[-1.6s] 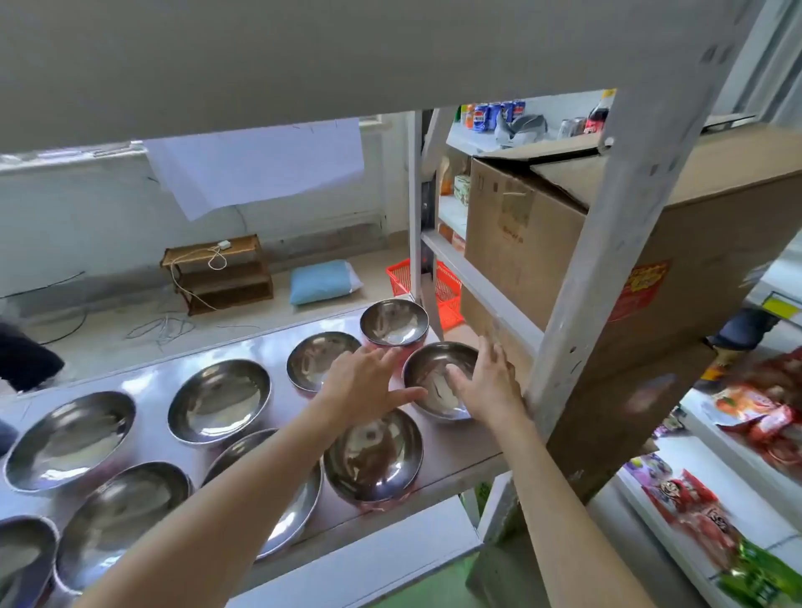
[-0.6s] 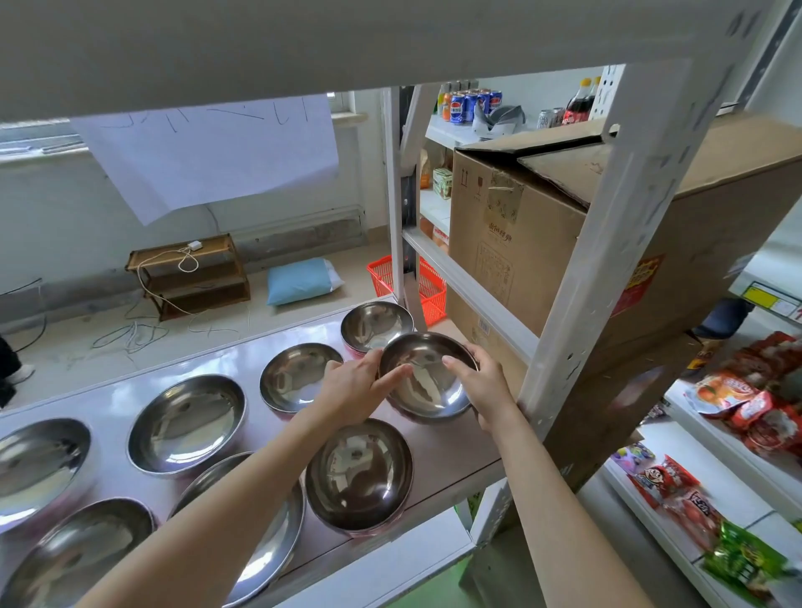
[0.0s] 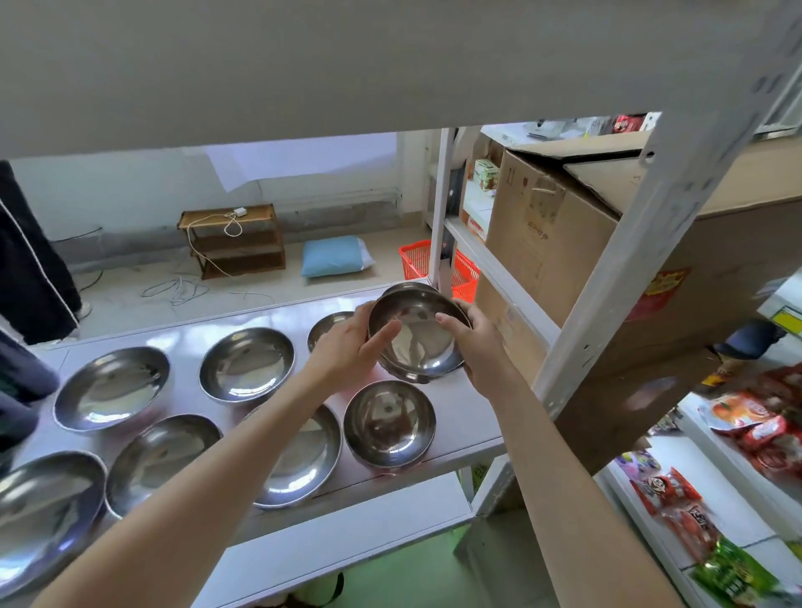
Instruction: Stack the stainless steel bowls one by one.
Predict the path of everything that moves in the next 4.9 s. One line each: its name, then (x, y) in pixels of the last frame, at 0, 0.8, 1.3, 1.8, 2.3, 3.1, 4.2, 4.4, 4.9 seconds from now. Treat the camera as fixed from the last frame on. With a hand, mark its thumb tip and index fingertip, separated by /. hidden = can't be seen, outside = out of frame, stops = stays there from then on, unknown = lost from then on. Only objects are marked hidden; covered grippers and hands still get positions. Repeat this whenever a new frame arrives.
stainless steel bowl: (420, 335) (269, 411) (281, 438) (292, 452) stops
stainless steel bowl: (247, 365) (247, 365) (247, 365) (247, 365) (247, 365) (247, 365) (246, 360) (239, 345) (247, 340)
left hand: (398, 321)/(384, 308) (229, 407)/(228, 385) (245, 446)/(229, 419) (237, 451)/(209, 410) (204, 420)/(173, 352) (207, 367)/(189, 326) (236, 356)/(203, 356) (229, 341)/(199, 341) (226, 335)/(203, 330)
right hand: (437, 314)/(444, 301) (301, 371)/(308, 361) (312, 395)/(319, 387) (306, 411)/(336, 375) (281, 401)/(304, 325) (263, 345)/(285, 295) (261, 345)/(285, 325) (256, 331)/(275, 314) (272, 323)/(294, 306)

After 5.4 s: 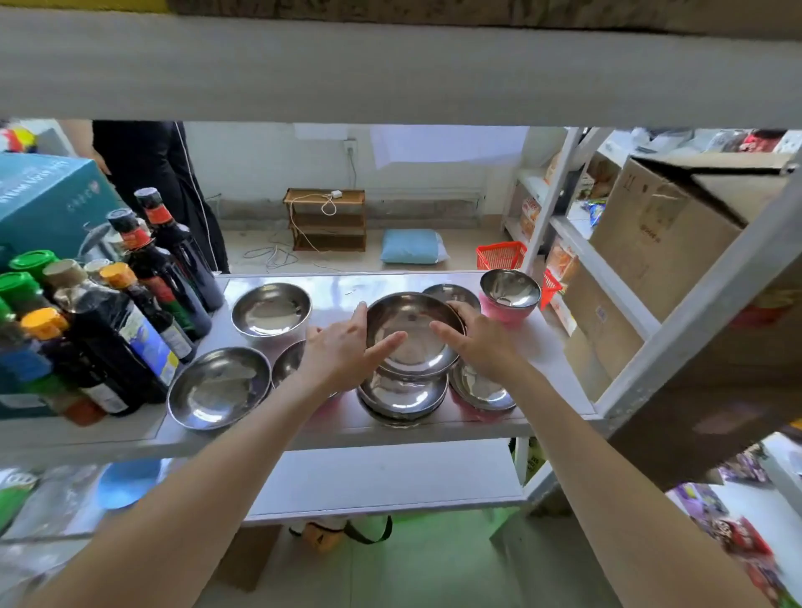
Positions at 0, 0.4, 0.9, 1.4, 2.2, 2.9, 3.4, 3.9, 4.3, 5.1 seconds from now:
stainless steel bowl: (411, 335) (409, 359) (402, 370) stops
stainless steel bowl: (271, 310) (271, 310) (271, 310) (271, 310) (271, 310) (271, 310) (276, 312) (270, 288) (308, 285) (406, 352)
left hand: (401, 334)/(363, 303) (401, 360)/(356, 345) (397, 373)/(350, 340) (392, 373)/(345, 332) (254, 330)/(206, 276) (265, 293)/(240, 266) (269, 308)/(245, 294) (261, 276)/(245, 262) (297, 269)/(280, 253) (395, 338)/(357, 320)
right hand: (433, 321)/(442, 307) (427, 345)/(435, 324) (420, 367)/(439, 337) (422, 364)/(446, 324) (322, 312)/(349, 248) (293, 286)/(321, 256) (286, 305)/(308, 303) (287, 278)/(307, 273) (326, 267)/(351, 269) (420, 336)/(435, 337)

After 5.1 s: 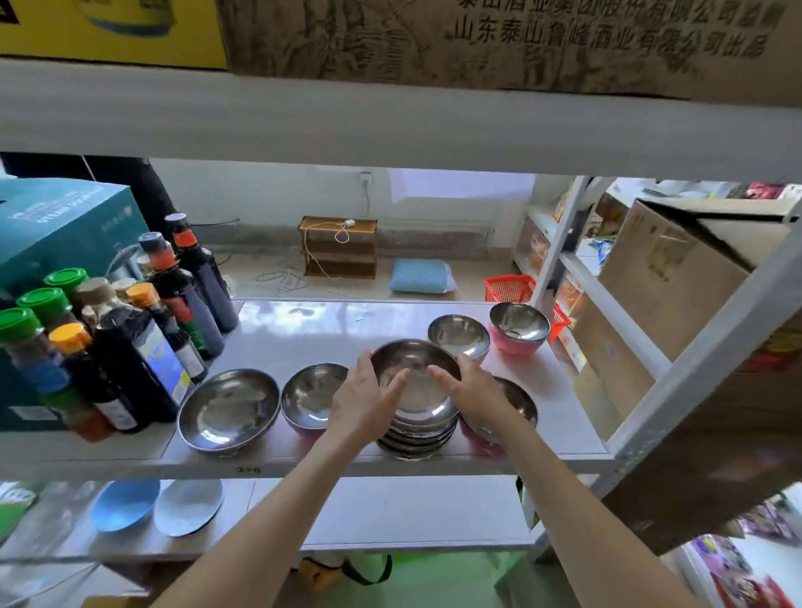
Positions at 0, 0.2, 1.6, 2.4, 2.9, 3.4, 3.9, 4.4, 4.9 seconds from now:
stainless steel bowl: (416, 381) (418, 390) (421, 403) (421, 403) (421, 403) (421, 403) (421, 403) hidden hidden
stainless steel bowl: (229, 410) (229, 410) (229, 410) (250, 411) (270, 373) (367, 371) (427, 368) (407, 383) (399, 389)
left hand: (406, 367)/(368, 347) (409, 378)/(370, 357) (176, 423)/(157, 388) (204, 409)/(199, 376) (212, 368)/(213, 333) (321, 367)/(314, 332) (406, 366)/(377, 332) (415, 370)/(372, 349) (414, 378)/(363, 347)
right hand: (430, 365)/(445, 367) (434, 375)/(449, 374) (236, 394)/(272, 344) (247, 384)/(280, 367) (259, 341)/(284, 337) (362, 335)/(381, 336) (441, 332)/(447, 337) (431, 352)/(432, 352) (427, 374)/(441, 329)

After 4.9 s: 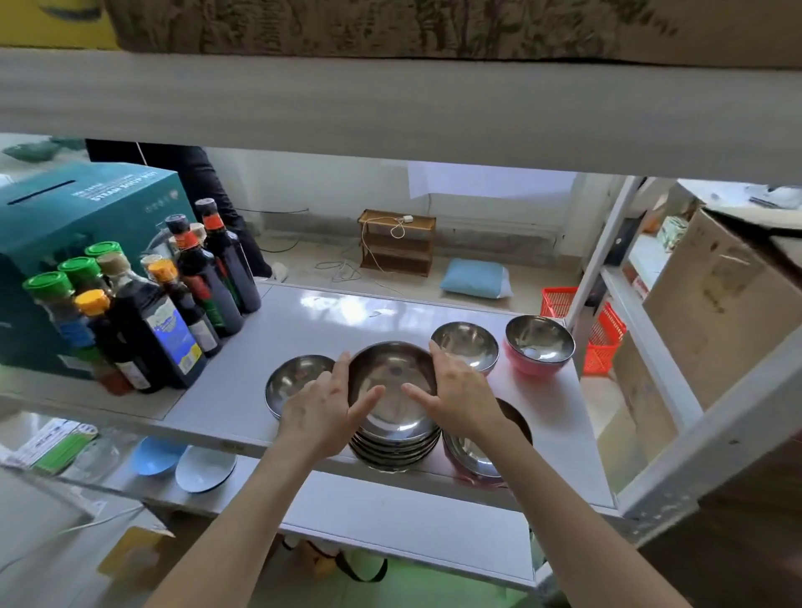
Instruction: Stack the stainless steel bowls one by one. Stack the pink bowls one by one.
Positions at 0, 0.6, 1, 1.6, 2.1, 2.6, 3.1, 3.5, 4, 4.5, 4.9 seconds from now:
pink bowl with steel lining: (539, 343) (539, 343) (539, 343) (539, 343) (538, 340) (549, 322) (520, 282) (428, 274) (299, 297) (296, 359) (299, 372)
left hand: (380, 384)/(344, 345) (442, 374)/(413, 307) (513, 330)/(501, 264) (526, 308)/(509, 275) (525, 342)/(502, 329) (539, 318)/(511, 311) (507, 279)/(480, 270) (418, 269)/(400, 242) (293, 295)/(282, 282) (293, 363)/(277, 338) (291, 372)/(280, 342)
right hand: (403, 382)/(432, 337) (487, 388)/(522, 332) (563, 335)/(616, 287) (542, 318)/(577, 298) (550, 345)/(571, 342) (563, 323)/(580, 318) (537, 280)/(548, 287) (449, 273)/(466, 285) (318, 293)/(352, 301) (313, 345)/(345, 360) (315, 357)/(348, 373)

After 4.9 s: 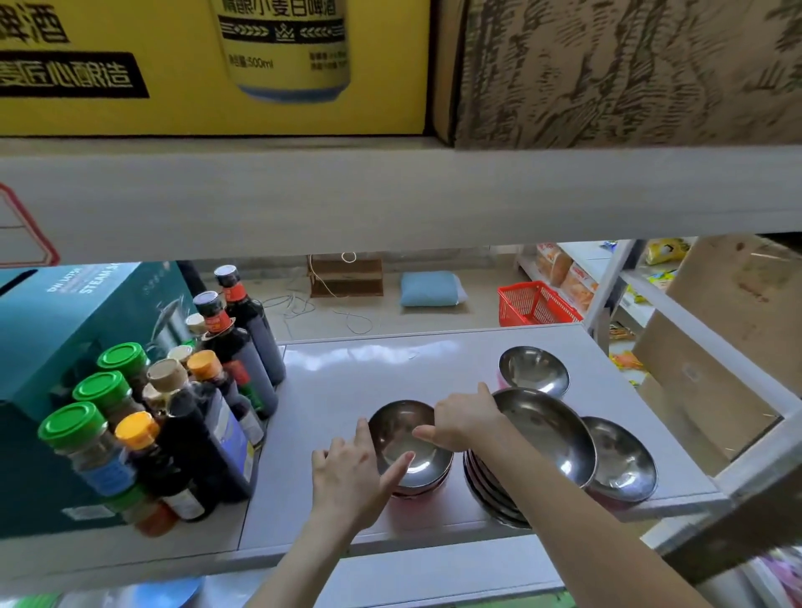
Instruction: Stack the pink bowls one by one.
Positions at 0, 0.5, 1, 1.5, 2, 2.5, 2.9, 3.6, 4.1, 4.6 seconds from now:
pink bowl with steel lining: (409, 445) (426, 442) (426, 442) (426, 442) (426, 442) (426, 442) (426, 442) (426, 442) (426, 442) hidden
pink bowl with steel lining: (534, 374) (534, 374) (534, 374) (534, 374) (534, 374) (531, 375) (542, 353) (496, 332) (414, 416) (413, 439)
left hand: (406, 448)/(359, 414) (382, 437)/(345, 390) (448, 392)/(417, 336) (571, 334)/(538, 282) (538, 337)/(505, 303) (526, 370)/(499, 376) (535, 336)/(519, 347) (485, 313)/(468, 328) (401, 403)/(379, 413) (402, 429)/(373, 429)
right hand: (414, 423)/(446, 429) (431, 421)/(446, 382) (512, 391)/(529, 330) (606, 333)/(627, 283) (568, 347)/(576, 309) (542, 370)/(546, 374) (549, 346)/(549, 348) (503, 316)/(513, 320) (413, 389)/(434, 387) (416, 412)/(440, 406)

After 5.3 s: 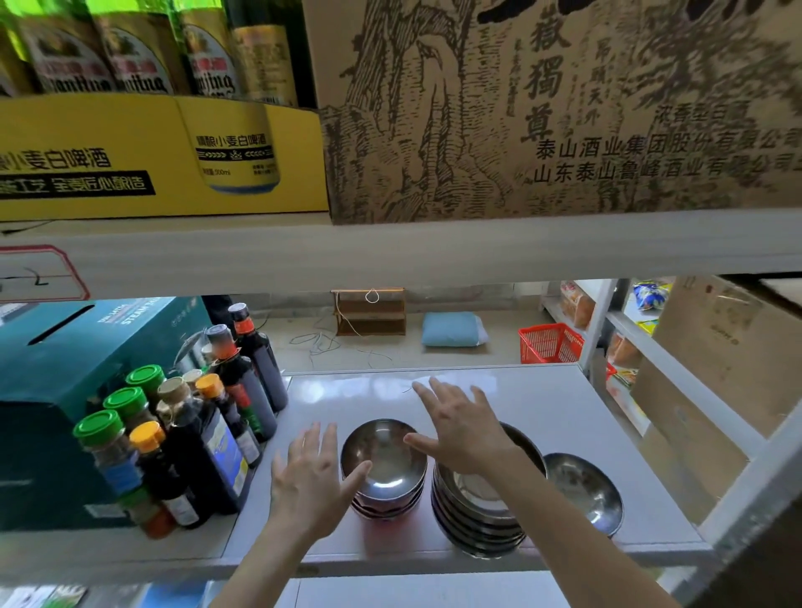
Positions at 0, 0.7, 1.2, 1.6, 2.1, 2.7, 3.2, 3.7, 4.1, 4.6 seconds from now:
pink bowl with steel lining: (583, 495) (583, 495) (583, 495) (566, 494) (599, 504) (660, 504) (458, 427) (371, 426) (380, 448) (380, 447)
left hand: (366, 455)/(329, 415) (555, 446)/(497, 384) (689, 529)/(594, 490) (571, 518)/(541, 518) (591, 511)/(580, 532) (670, 526)/(584, 492) (446, 439)/(407, 434) (353, 429)/(330, 442) (369, 457)/(342, 471) (369, 456)/(326, 439)
right hand: (406, 432)/(416, 376) (572, 410)/(578, 352) (618, 440)/(608, 392) (579, 481)/(566, 452) (611, 492)/(605, 491) (694, 498)/(642, 465) (475, 411)/(477, 413) (384, 414)/(403, 421) (393, 433)/(421, 439) (397, 436)/(417, 409)

